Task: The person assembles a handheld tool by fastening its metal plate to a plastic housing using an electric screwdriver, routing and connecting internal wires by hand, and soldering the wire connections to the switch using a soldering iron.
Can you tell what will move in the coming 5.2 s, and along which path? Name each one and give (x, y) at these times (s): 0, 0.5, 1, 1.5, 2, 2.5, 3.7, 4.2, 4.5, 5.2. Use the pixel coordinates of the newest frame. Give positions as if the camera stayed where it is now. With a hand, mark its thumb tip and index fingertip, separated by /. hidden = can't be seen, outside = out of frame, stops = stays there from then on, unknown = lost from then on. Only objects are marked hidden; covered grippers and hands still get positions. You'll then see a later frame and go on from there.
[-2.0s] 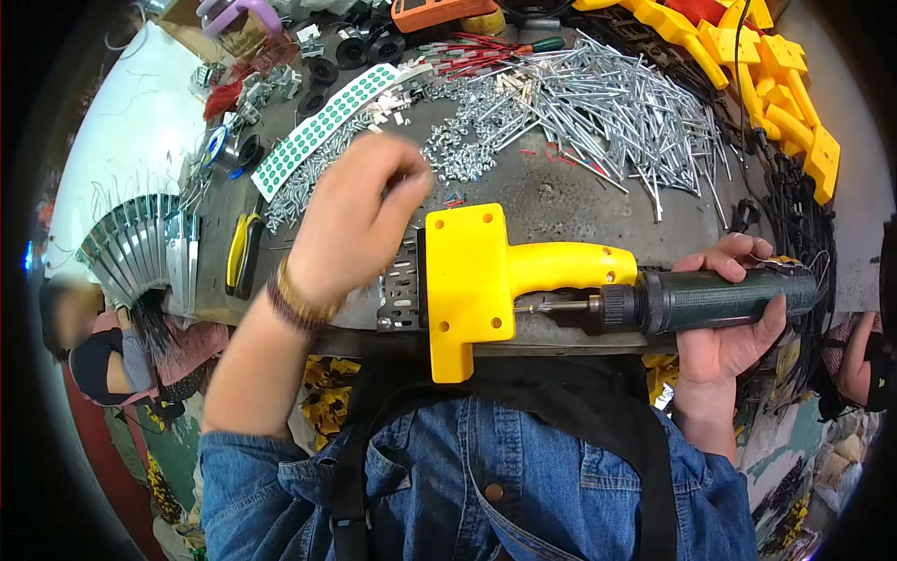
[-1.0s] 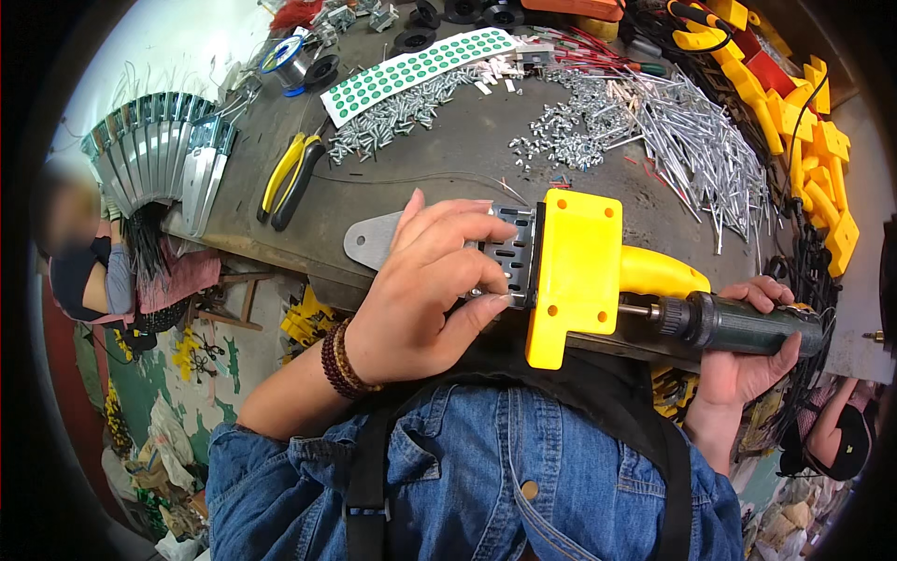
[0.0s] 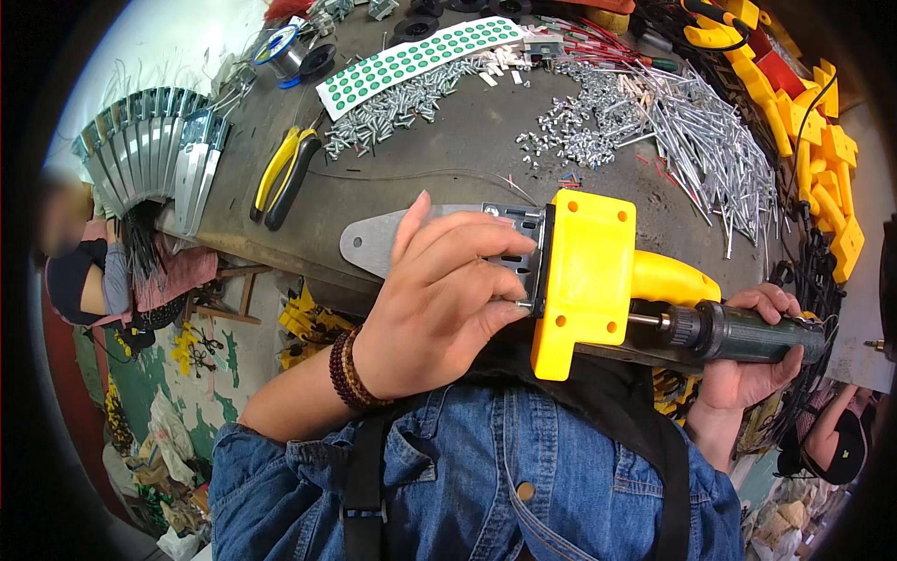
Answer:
yellow heating tool with metal plate and cord: (587, 273) (588, 273) (590, 272) (591, 275) (591, 277) (591, 278) (581, 282) (584, 265) (386, 160) (420, 111)
dark green electric screwdriver: (746, 334) (746, 332) (746, 331) (746, 334) (746, 334) hidden (804, 360) (807, 211) hidden hidden
left hand: (507, 315)/(505, 300) (501, 313)/(503, 301) (501, 314)/(505, 299) (504, 319)/(505, 304) (497, 318)/(503, 307) (503, 319)/(505, 307) (500, 327)/(501, 285) (476, 310)/(473, 225) (309, 186)/(342, 177) (407, 268)/(358, 158)

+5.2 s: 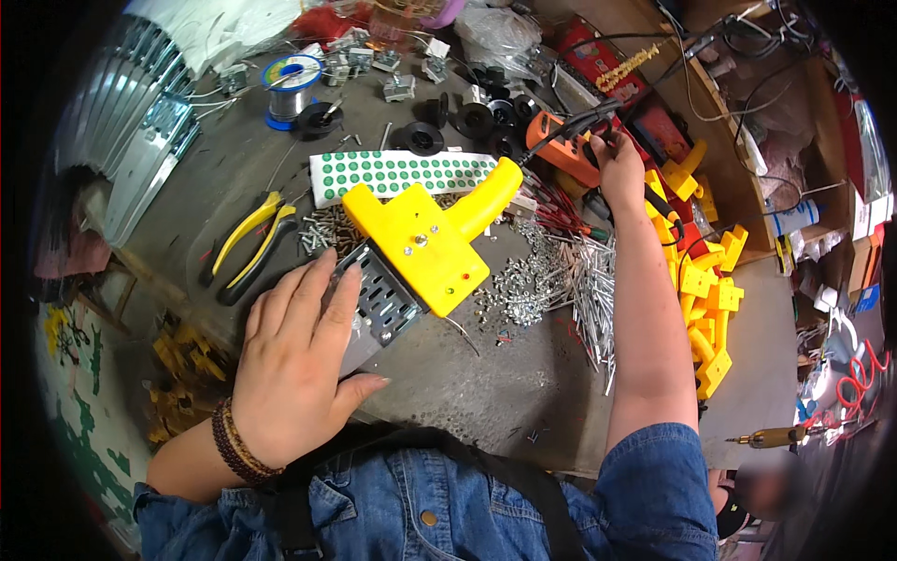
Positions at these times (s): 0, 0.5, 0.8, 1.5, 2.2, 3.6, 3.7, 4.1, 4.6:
yellow heating tool with metal plate and cord: (421, 250) (408, 238) (349, 232) (349, 232) (371, 250) (383, 255) (396, 252) (436, 255) (262, 307)
black round dial knob: hidden (439, 126) (371, 260) (416, 327) (420, 229) (414, 229) (414, 229) (428, 238) hidden
left hand: (360, 381)/(349, 272) (345, 382)/(336, 291) (349, 294)/(336, 233) (387, 383)/(406, 342) (379, 370)/(352, 274) (371, 361)/(344, 276) (377, 359)/(354, 274) (334, 415)/(290, 315) (224, 456)/(211, 411)
right hand: (593, 140)/(604, 136) (442, 133)/(451, 106) (395, 253)/(396, 219) (407, 307)/(402, 321) (430, 244)/(425, 211) (437, 169)/(467, 198) (559, 123)/(572, 67) (632, 117)/(630, 92) (239, 460)/(186, 455)

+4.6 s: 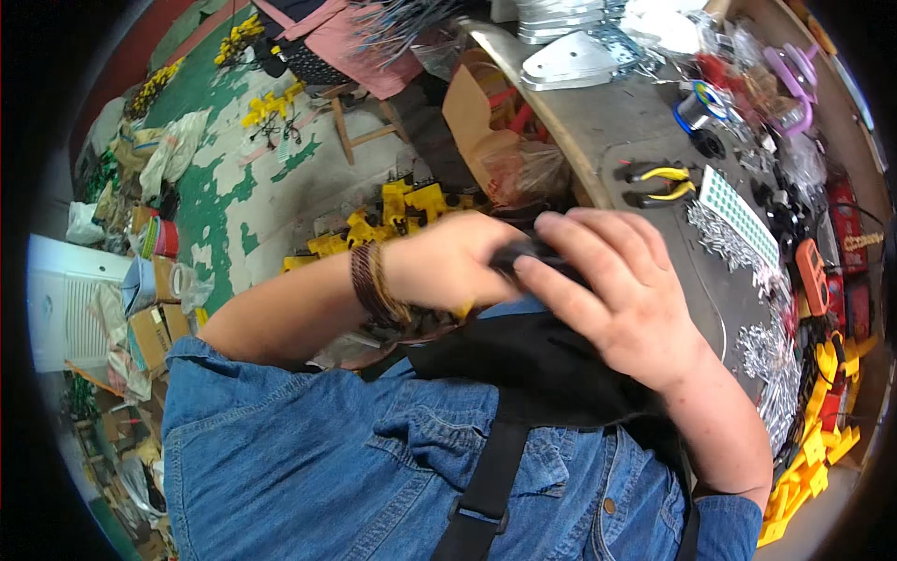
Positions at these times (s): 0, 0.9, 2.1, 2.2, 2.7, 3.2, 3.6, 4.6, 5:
yellow heating tool with metal plate and cord: (579, 227) (419, 197) hidden hidden hidden hidden hidden hidden hidden
metal heating plate with white wires: hidden hidden (551, 29) (623, 53) (691, 362) (706, 371) (708, 372) (677, 347) (678, 345)
black plastic spacer frame: hidden hidden hidden hidden hidden (741, 451) (718, 440) hidden hidden
left hand: (527, 298)/(536, 260) (406, 206)/(409, 215) (576, 65)/(547, 14) (641, 132)/(627, 55) (675, 443)/(712, 419) (716, 433)/(718, 428) (681, 445)/(739, 412) (697, 421)/(714, 411) (696, 417)/(713, 407)
right hand: (570, 308)/(537, 267) (602, 301)/(605, 265) (777, 419)/(787, 411) (795, 396)/(796, 395) (808, 397)/(811, 398) (703, 474)/(714, 470) (691, 446)/(705, 439) (809, 165)/(779, 178) (856, 291)/(842, 290)

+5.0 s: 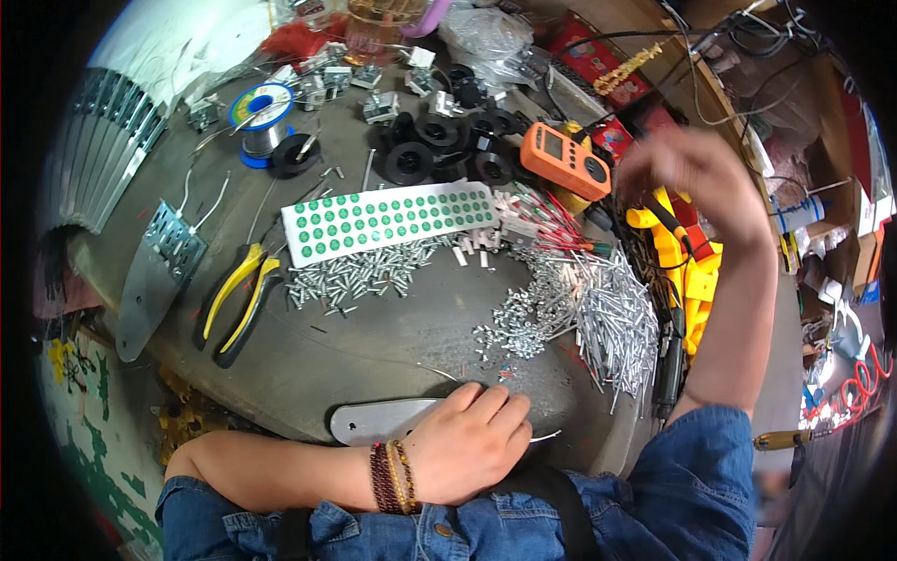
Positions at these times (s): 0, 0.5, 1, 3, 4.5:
metal heating plate with white wires: (406, 421) (412, 418) (466, 470) (521, 506) (521, 506)
yellow housing half with dial hole: hidden hidden hidden outside (558, 486)
left hand: (499, 452)/(515, 425) (495, 473)/(524, 418) (568, 475)/(641, 412) outside/(602, 525) (478, 490)/(463, 478)
right hand: (653, 168)/(627, 175) (620, 213)/(622, 203) (579, 479)/(561, 459) (668, 503)/(673, 442) (639, 503)/(661, 484)

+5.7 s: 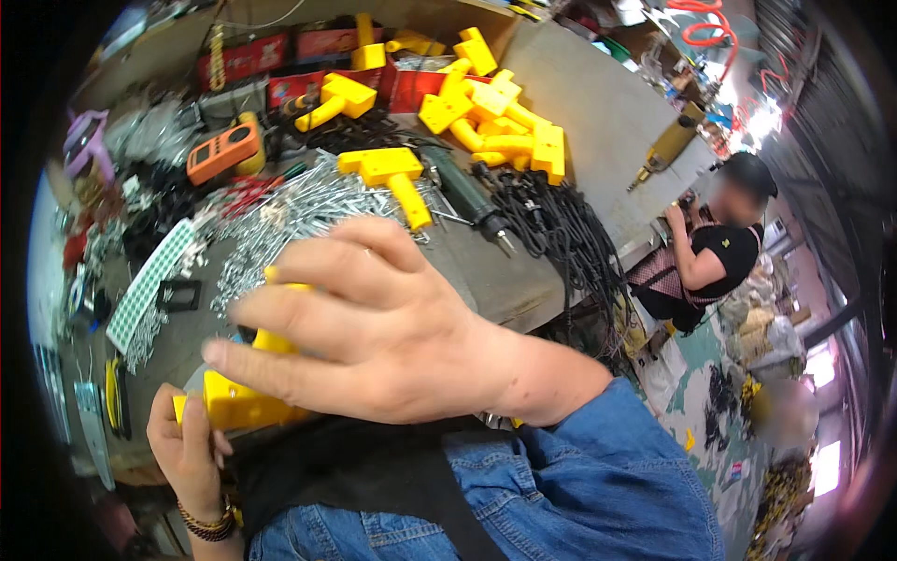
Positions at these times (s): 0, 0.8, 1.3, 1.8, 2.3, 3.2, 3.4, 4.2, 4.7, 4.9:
dark green electric screwdriver: (467, 194) (467, 194) (467, 194) (456, 171) (506, 193) (458, 302) (460, 301) (454, 306) stops
metal heating plate with white wires: hidden (199, 406) (200, 399) (226, 393) (227, 399) (227, 401) (227, 401) (252, 404) stops
black plastic spacer frame: hidden (276, 366) hidden hidden hidden hidden hidden hidden (303, 381) (303, 381)
yellow housing half with dial hole: (259, 386) (338, 333) (322, 351) (342, 365) (335, 368) (338, 361) (337, 360) (334, 352) stops
left hand: (191, 393)/(199, 410) (284, 401)/(246, 319) (312, 411)/(271, 305) (344, 400)/(345, 318) (340, 402)/(342, 321) (338, 397)/(343, 314) (339, 396)/(343, 313) (303, 339)/(292, 285) (240, 257)/(242, 258) (238, 255)/(242, 252)
right hand: (287, 385)/(235, 342) (371, 330)/(333, 305) (350, 347)/(315, 317) (458, 195)/(472, 162) (503, 218)/(497, 166) (503, 269)/(474, 244) (504, 272)/(476, 245) (506, 287)/(474, 254) (505, 303)/(469, 251) (497, 300)/(464, 254)

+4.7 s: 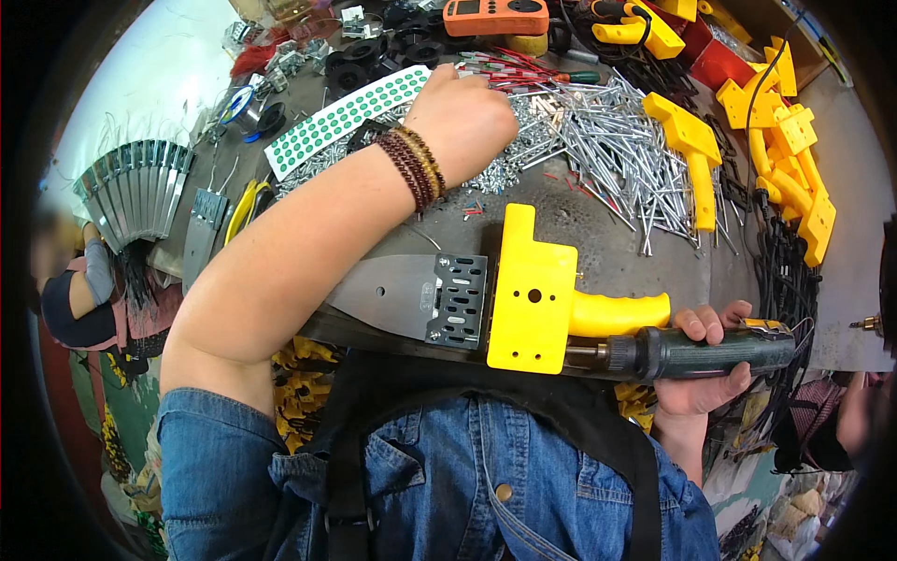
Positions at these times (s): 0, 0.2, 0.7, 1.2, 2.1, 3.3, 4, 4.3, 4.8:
dark green electric screwdriver: (698, 352) (695, 351) (685, 343) (679, 367) (681, 369) (728, 324) (696, 290) stops
metal heating plate with white wires: (415, 297) (415, 297) (416, 293) (419, 288) (409, 290) (418, 325) (406, 306) (406, 306) (427, 315)
left hand: (485, 136)/(485, 138) (482, 132)/(487, 131) (438, 325)/(436, 317) (455, 345)/(447, 332) (454, 349)/(455, 335) (494, 267)/(485, 242) (482, 160)/(479, 152) (491, 143)/(488, 142) (446, 258)/(440, 251)
right hand: (744, 385)/(746, 303) (741, 378)/(741, 302) (747, 354)/(742, 293) (744, 364)/(740, 315) (744, 376)/(744, 323) (793, 349)/(787, 291) (758, 317)/(750, 255) (751, 309)/(744, 250) (759, 324)/(751, 255)

